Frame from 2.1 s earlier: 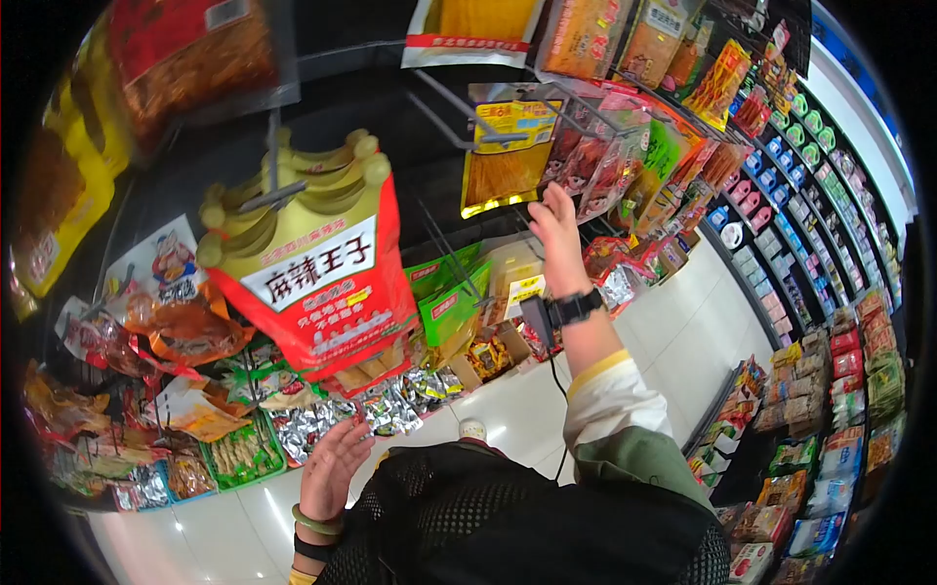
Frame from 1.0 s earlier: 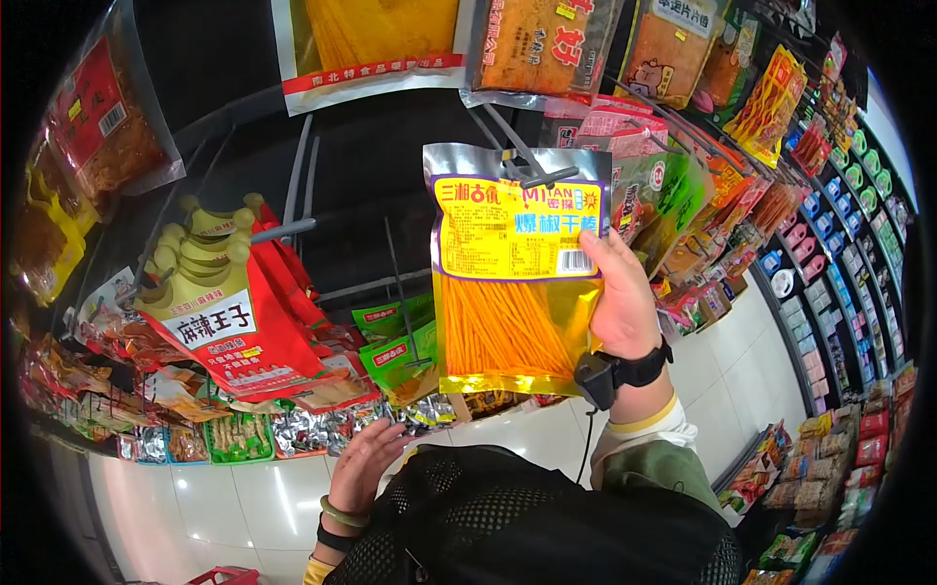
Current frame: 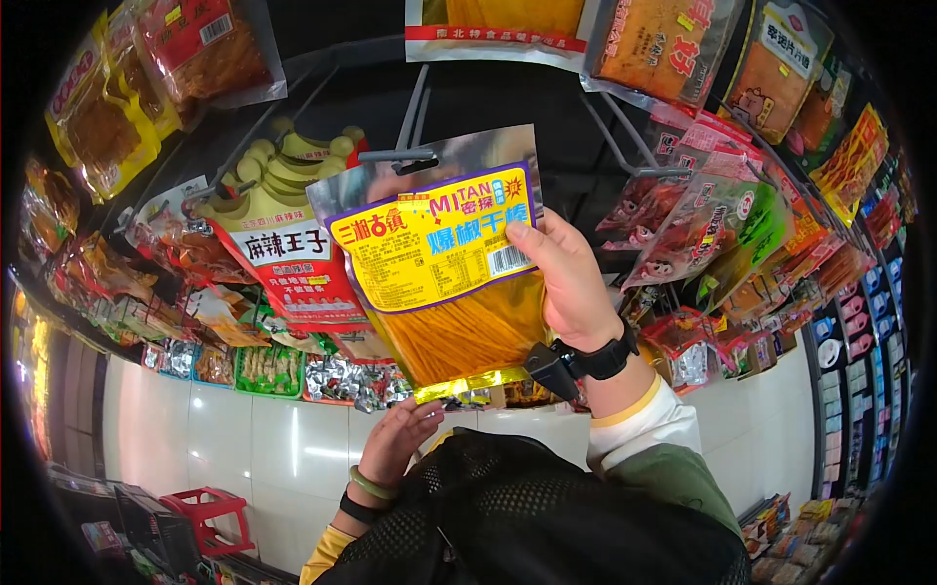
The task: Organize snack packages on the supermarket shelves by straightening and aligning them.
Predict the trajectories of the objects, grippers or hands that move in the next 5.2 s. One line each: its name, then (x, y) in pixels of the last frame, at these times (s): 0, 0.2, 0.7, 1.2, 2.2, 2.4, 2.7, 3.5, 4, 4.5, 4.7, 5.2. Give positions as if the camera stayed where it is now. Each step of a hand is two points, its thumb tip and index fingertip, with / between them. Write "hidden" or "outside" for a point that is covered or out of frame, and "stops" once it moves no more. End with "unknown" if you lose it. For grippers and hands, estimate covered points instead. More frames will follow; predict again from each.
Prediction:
yellow-labeled spicy stick packet: (444, 269) (439, 263) (427, 233) (467, 210) stops
red and clear vegetarian beef packet: (693, 231) (693, 231) (693, 231) (693, 231) (685, 236) (695, 235) (689, 229) (682, 213) (714, 219) (751, 267) (767, 280) (721, 335)
red and clear vegetarian beef packet: hidden hidden hidden (704, 163) (704, 163) (704, 163) (692, 163) (723, 126) (753, 137) (784, 166) (783, 179) (720, 280)
red and clear vegetarian beef packet: hidden hidden hidden (675, 144) (675, 144) (675, 144) (690, 136) (724, 118) (746, 127) (778, 155) (789, 169) (683, 267)
left hand: (404, 413)/(425, 399) (405, 410)/(428, 399) (416, 412)/(439, 399) (420, 407)/(442, 398) (463, 350)/(481, 348) (471, 344)/(489, 344) (521, 353)/(535, 346) (593, 379)/(598, 366) (601, 384)/(600, 372) (591, 347)/(584, 321) (627, 330)/(600, 287) (682, 356)/(648, 266)
right hand: (517, 225)/(495, 215) (513, 222)/(493, 211) (485, 209)/(468, 194) (697, 257)/(705, 240) (744, 197)/(738, 188) (744, 187)/(734, 178) (737, 189)/(732, 174) (733, 209)/(726, 194) (753, 228)/(749, 215) (792, 265)/(788, 253) (805, 278)/(800, 263) (776, 308)/(773, 293)

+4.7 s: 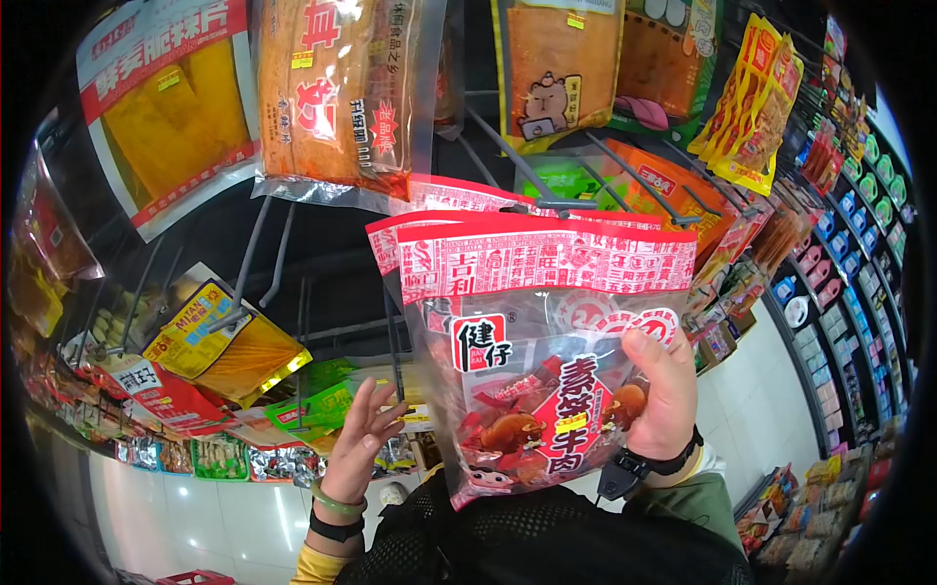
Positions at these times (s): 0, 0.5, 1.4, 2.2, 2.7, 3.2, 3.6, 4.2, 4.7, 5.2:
red and clear vegetarian beef packet: (545, 358) (519, 423) (340, 376) (326, 349) (326, 276) (310, 226) stops
red and clear vegetarian beef packet: (417, 234) (459, 374) (280, 484) (277, 486) (280, 477) (332, 453) (320, 440) (330, 371) (320, 320) (310, 254)
red and clear vegetarian beef packet: (461, 195) (396, 367) hidden hidden (220, 417) (288, 366) (262, 455) (283, 464) (255, 473) (333, 416)
left hand: (372, 435)/(372, 381) (471, 450)/(424, 348) (255, 520)/(268, 496) (257, 524)/(267, 502) (255, 516)/(266, 495) (278, 496)/(307, 468) (282, 508)/(310, 477) (261, 502)/(284, 472) (234, 511)/(249, 489) (277, 470)/(308, 448)
right hand: (631, 335)/(625, 309) (594, 382)/(590, 360) (384, 329)/(370, 317) (359, 311)/(349, 301) (369, 298)/(393, 247) (364, 440)/(345, 425) (367, 440)/(344, 430) (375, 339)/(346, 320) (371, 322)/(360, 290) (362, 412)/(338, 396)

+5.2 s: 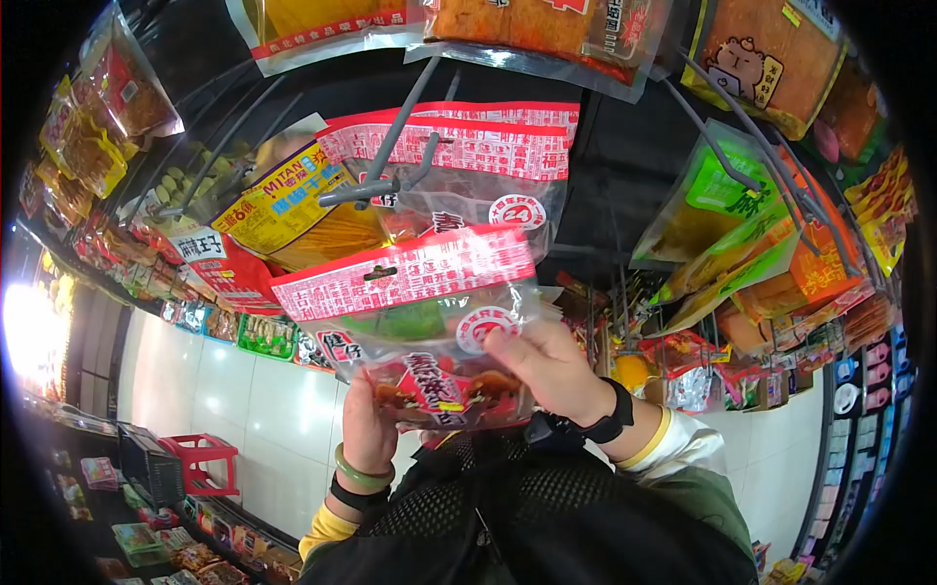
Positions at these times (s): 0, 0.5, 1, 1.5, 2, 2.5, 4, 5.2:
red and clear vegetarian beef packet: (425, 333) (426, 292) (449, 255) (430, 246) stops
green spicy shreds packet: (728, 281) (728, 281) (728, 281) (728, 281) (728, 281) (722, 270) (754, 293) (636, 392)
left hand: (340, 379)/(381, 361) (333, 373)/(368, 346) (353, 377)/(382, 354) (363, 387)/(388, 365) (399, 377)/(421, 357) (416, 382)/(436, 362) (406, 398)/(427, 382) (570, 408)/(576, 348)
right hand: (482, 348)/(453, 320) (504, 314)/(469, 286) (530, 249)/(494, 225) (519, 233)/(497, 229) (767, 342)/(794, 322) (793, 233)/(779, 189) (827, 274)/(820, 251) (761, 358)/(751, 332)

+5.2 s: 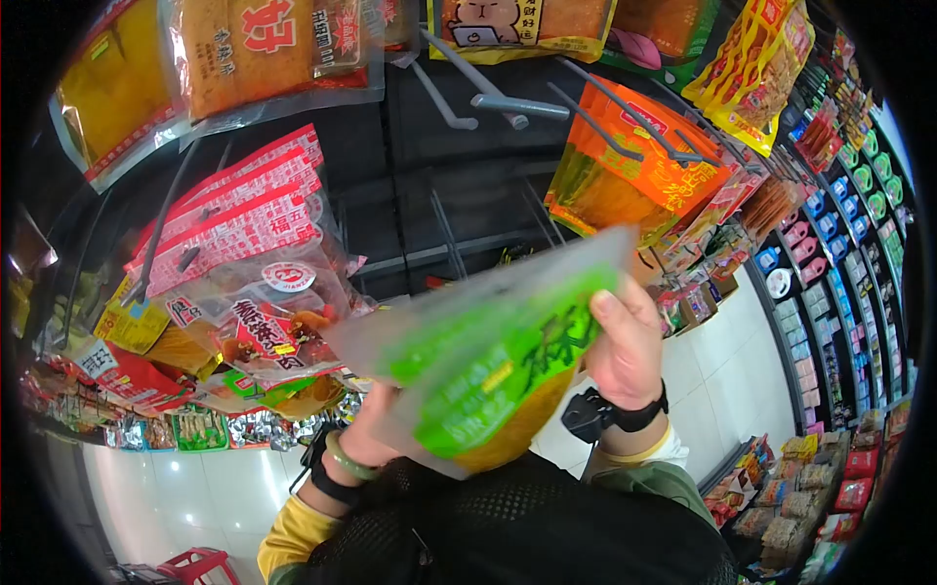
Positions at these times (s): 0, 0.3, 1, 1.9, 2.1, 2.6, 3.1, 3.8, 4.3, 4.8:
green spicy shreds packet: (498, 373) (452, 346) (472, 353) (464, 360) (457, 359) (482, 324) (470, 285) (447, 245) (443, 204) (443, 201)
green spicy shreds packet: hidden hidden hidden hidden hidden (371, 328) (466, 445) (462, 415) (458, 393) (485, 378)
left hand: (429, 410)/(422, 350) (411, 437)/(380, 341) (431, 441)/(439, 392) (438, 429)/(437, 388) (429, 425)/(429, 389) (414, 433)/(417, 400) (411, 437)/(420, 408) (413, 422)/(430, 402) (414, 417)/(430, 403) (440, 413)/(457, 404)
right hand: (600, 297)/(578, 274) (544, 266)/(521, 250) (544, 303)/(520, 294) (530, 312)/(524, 275) (530, 306)/(524, 267) (591, 274)/(572, 225) (601, 207)/(575, 152) (549, 153)/(516, 116) (538, 151)/(521, 128) (531, 336)/(537, 291)

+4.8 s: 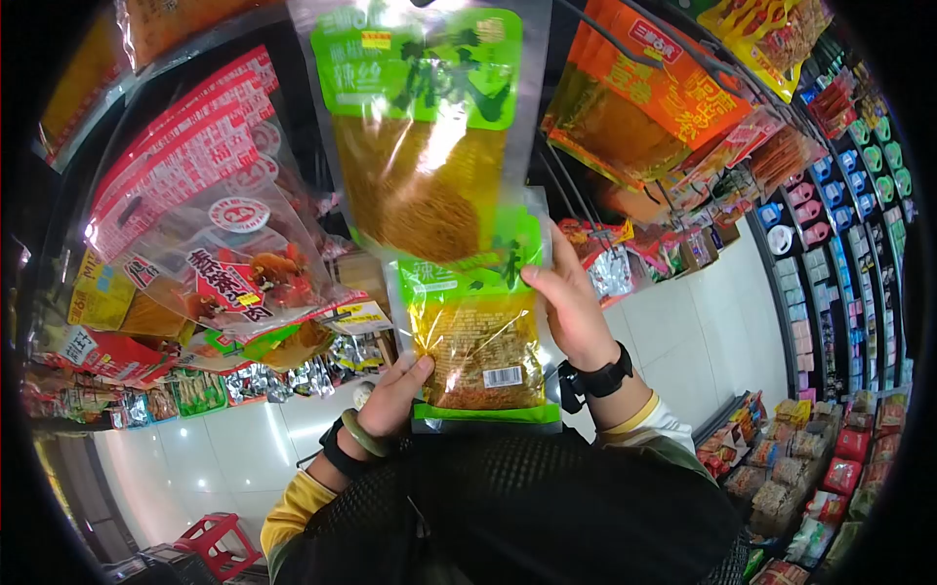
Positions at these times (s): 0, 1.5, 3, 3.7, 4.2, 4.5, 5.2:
green spicy shreds packet: (476, 319) (465, 421) (449, 230) (408, 141) (384, 98) stops
green spicy shreds packet: hidden hidden (316, 399) (290, 398) (310, 385) (378, 355) (466, 211)
green spicy shreds packet: hidden hidden (235, 347) (222, 340) (246, 319) (330, 246) (293, 346)
left hand: (427, 358)/(446, 348) (398, 471)/(413, 437) (334, 484)/(321, 446) (308, 480)/(288, 449) (316, 468)/(304, 432) (371, 445)/(366, 398) (267, 440)/(291, 398)
right hand: (527, 270)/(534, 220) (590, 410)/(590, 378) (590, 93)/(564, 94) (531, 55)/(511, 53) (572, 168)/(569, 148) (435, 369)/(418, 295) (581, 157)/(543, 110)

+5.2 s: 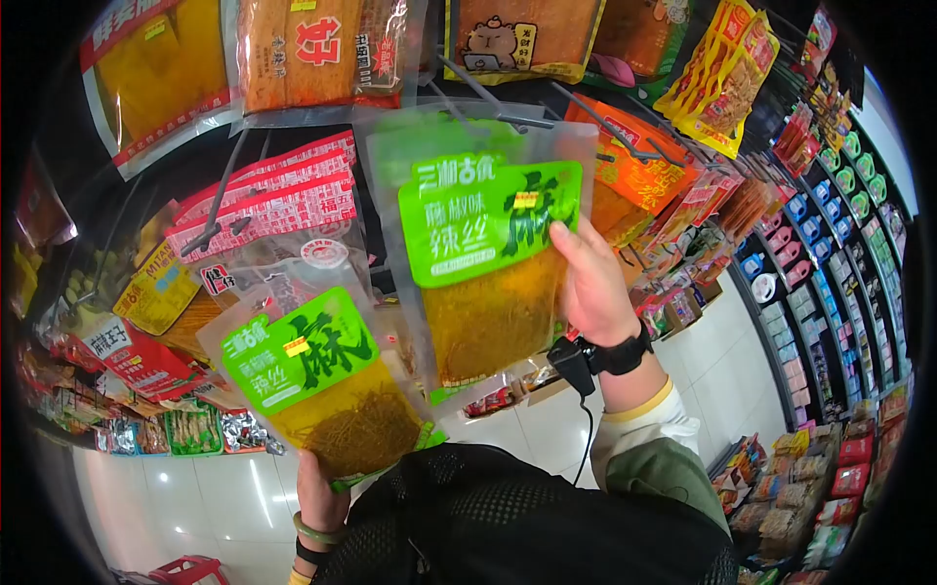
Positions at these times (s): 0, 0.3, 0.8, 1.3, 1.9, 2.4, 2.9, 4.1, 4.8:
green spicy shreds packet: (490, 260) (471, 252) (463, 243) (440, 190) (440, 190) hidden hidden hidden hidden
green spicy shreds packet: (322, 380) (314, 388) (319, 389) (327, 389) (471, 222) (443, 212) (438, 199) stops
bunch of orange tofu roll packets: (627, 168) (627, 168) (627, 168) (627, 168) (627, 168) (627, 168) (627, 168) (687, 201) (719, 282)
left hand: (301, 449)/(324, 418) (293, 455)/(315, 424) (296, 455)/(317, 423) (301, 456)/(322, 427) (368, 437)/(383, 392) (354, 440)/(371, 402) (357, 448)/(377, 420) (538, 399)/(524, 385) (612, 369)/(565, 318)
right hand: (559, 225)/(536, 198) (546, 214)/(520, 191) (532, 209)/(508, 189) (538, 233)/(553, 204) (564, 198)/(533, 186) (529, 183)/(504, 182) (606, 231)/(613, 220) (675, 192)/(663, 181) (719, 284)/(709, 267)

